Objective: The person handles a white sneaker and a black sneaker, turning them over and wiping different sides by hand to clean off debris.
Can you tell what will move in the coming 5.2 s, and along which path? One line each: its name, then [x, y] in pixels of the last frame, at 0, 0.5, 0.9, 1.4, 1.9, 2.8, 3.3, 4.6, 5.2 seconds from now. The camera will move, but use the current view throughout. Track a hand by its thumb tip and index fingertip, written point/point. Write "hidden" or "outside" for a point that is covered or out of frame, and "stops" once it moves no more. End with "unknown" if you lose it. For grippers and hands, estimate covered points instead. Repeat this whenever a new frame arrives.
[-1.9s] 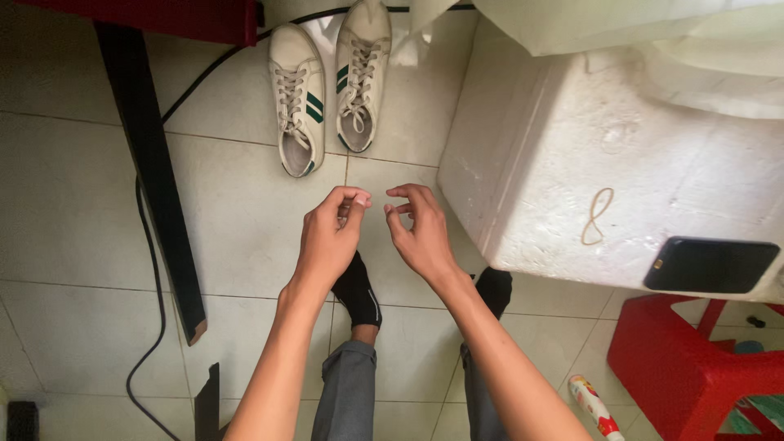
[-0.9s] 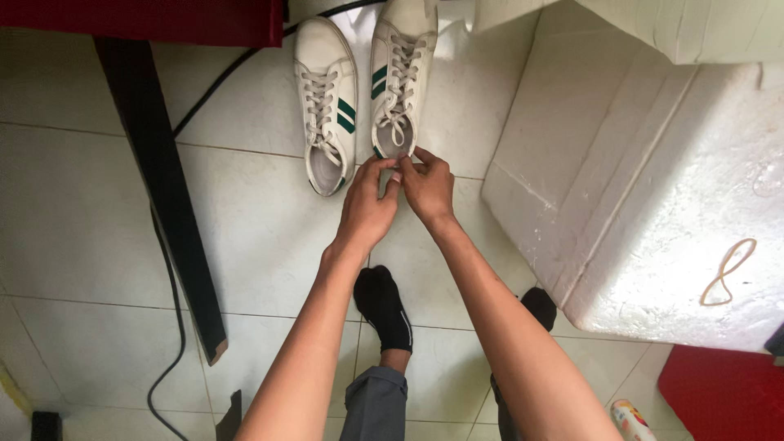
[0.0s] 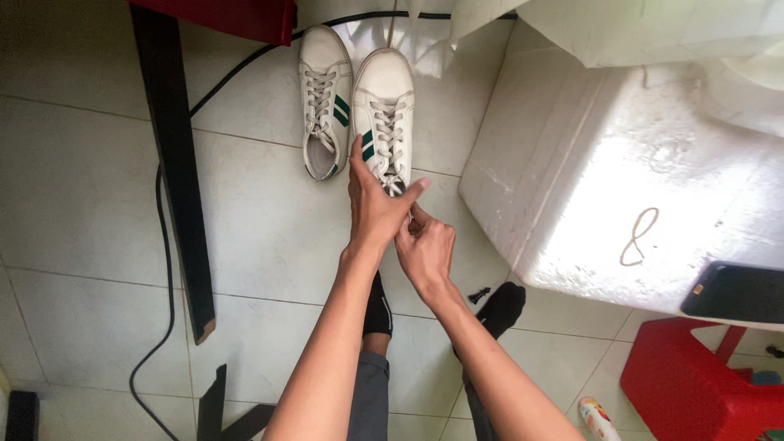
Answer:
white sneaker with green stripes: [382, 129] [343, 148] [331, 212] hidden hidden hidden hidden hidden hidden
left hand: [425, 182]/[356, 136] [373, 197]/[307, 150] [377, 255]/[288, 200] outside/[286, 257] unknown
right hand: [402, 215]/[407, 203] [394, 241]/[386, 228] [376, 263]/[405, 209] outside/[525, 233] unknown

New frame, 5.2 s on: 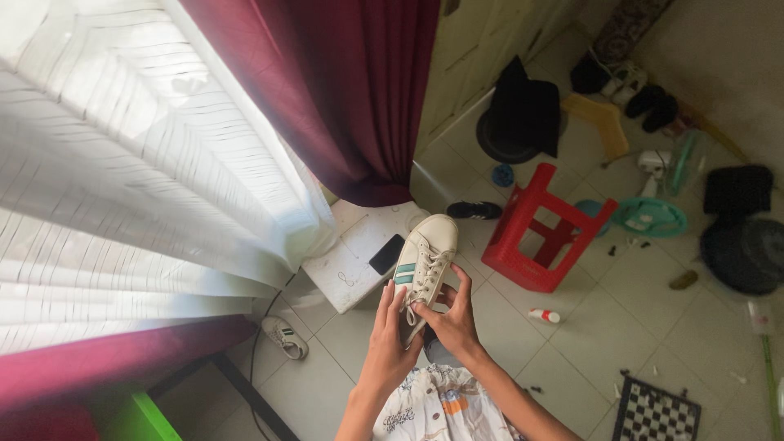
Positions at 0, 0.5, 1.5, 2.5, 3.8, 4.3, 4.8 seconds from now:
white sneaker with green stripes: [424, 272] [440, 289] [491, 337] [574, 404] outside outside [743, 416]
left hand: [417, 337]/[401, 287] [429, 351]/[415, 296] [454, 351]/[464, 330] [551, 407]/[556, 386] outside/[678, 438] [718, 440]/[721, 427] [745, 405]/[748, 395]
right hand: [417, 306]/[450, 265] [425, 321]/[465, 286] [479, 364]/[521, 338] [572, 432]/[588, 414] outside outside [713, 432]/[702, 429]

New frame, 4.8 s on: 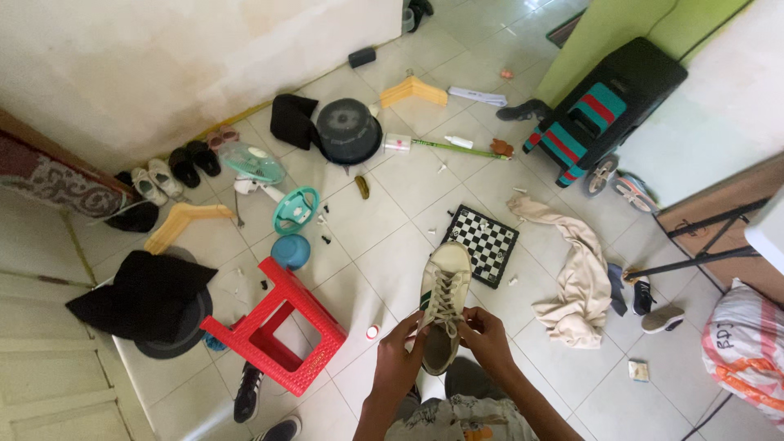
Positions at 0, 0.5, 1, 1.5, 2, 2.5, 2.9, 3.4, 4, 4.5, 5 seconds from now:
white sneaker with green stripes: [442, 306] [419, 282] [403, 238] [402, 198] [395, 157] [382, 118] [357, 88] [321, 52] [286, 21] [270, 8] outside
left hand: [425, 329]/[420, 311] [405, 312]/[397, 293] [399, 267]/[381, 246] [404, 218]/[382, 203] [397, 172]/[377, 156] [397, 134]/[366, 119] [378, 105]/[341, 82] [331, 70]/[303, 46] [299, 36]/[268, 14] [284, 18]/[254, 0] [267, 6]/outside
right hand: [459, 322]/[458, 324] [438, 296]/[440, 301] [424, 249]/[426, 255] [423, 209]/[426, 215] [416, 171]/[417, 176] [402, 132]/[403, 137] [377, 103]/[376, 110] [341, 66]/[342, 73] [306, 33]/[307, 41] [291, 20]/[292, 27] [280, 14]/[280, 21]

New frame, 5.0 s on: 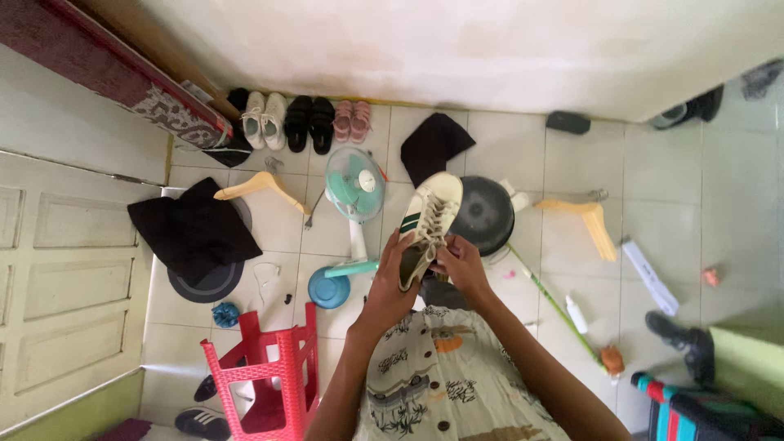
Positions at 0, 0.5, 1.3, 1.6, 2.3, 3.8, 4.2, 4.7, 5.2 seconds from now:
white sneaker with green stripes: [429, 227] [441, 139] [420, 72] [393, 55] [376, 16] [368, 47] [358, 69] [363, 83] [370, 88]
left hand: [416, 278]/[410, 233] [431, 211]/[431, 165] [433, 153]/[413, 113] [411, 139]/[393, 98] [401, 103]/[380, 67] [386, 112]/[371, 90] [381, 124]/[364, 109] [383, 131]/[366, 120] [388, 134]/[373, 128]
right hand: [439, 246]/[434, 243] [445, 184]/[438, 189] [446, 133]/[444, 143] [429, 120]/[426, 131] [415, 88]/[414, 98] [395, 108]/[397, 111] [387, 120]/[387, 123] [386, 128]/[388, 130] [393, 126]/[395, 129]

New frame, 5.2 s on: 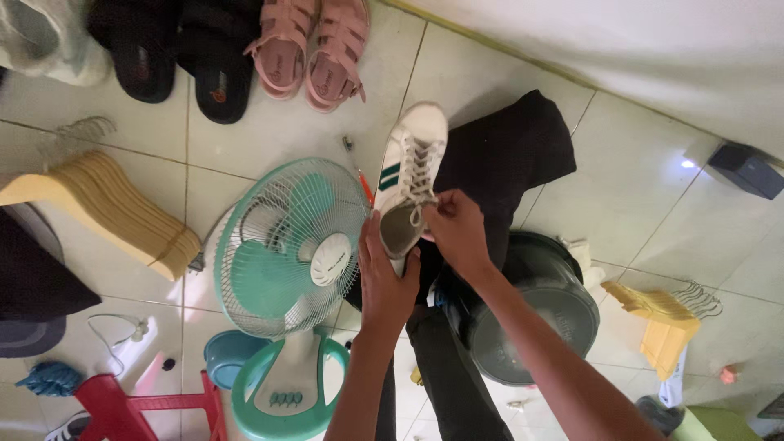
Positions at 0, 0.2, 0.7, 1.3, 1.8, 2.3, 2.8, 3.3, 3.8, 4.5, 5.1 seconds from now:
white sneaker with green stripes: [409, 178] [407, 169] [395, 141] [385, 125] [373, 121] [380, 119] [371, 137] stops
black folded cloth: [500, 165] [500, 165] [500, 165] [500, 165] [500, 165] [500, 165] [500, 165] [500, 165] [500, 165] [482, 193] [417, 287]
left hand: [414, 251]/[373, 212] [417, 243]/[377, 207] [418, 207]/[379, 176] [420, 186]/[385, 159] [418, 178]/[376, 158] [415, 172]/[378, 152] [418, 198]/[397, 178] [409, 264]/[406, 251] [408, 304]/[415, 281] [402, 346]/[403, 330] [397, 352]/[383, 323]
right hand: [426, 207]/[429, 208] [428, 195]/[430, 196] [421, 167]/[429, 171] [411, 133]/[422, 137] [406, 128]/[417, 129] [408, 134]/[412, 98] [413, 178]/[415, 165] [407, 237]/[405, 228] [414, 281]/[398, 272] [453, 267]/[472, 261] [410, 297]/[418, 295]

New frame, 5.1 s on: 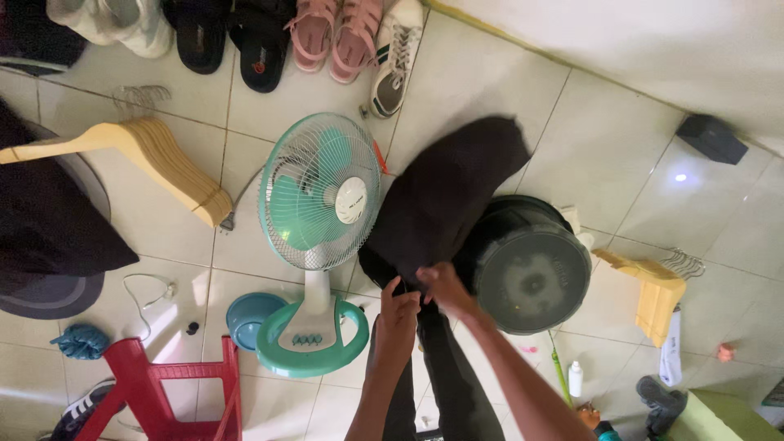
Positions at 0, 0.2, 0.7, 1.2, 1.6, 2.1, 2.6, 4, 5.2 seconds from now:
black folded cloth: [441, 202] [463, 206] stops
left hand: [412, 300]/[399, 278] [409, 304]/[400, 292] [424, 312]/[410, 278] outside/[528, 321] outside outside unknown
right hand: [422, 268]/[429, 270] [406, 304]/[401, 311] [427, 294]/[408, 268] [585, 379]/[509, 268] outside/[591, 304] unknown

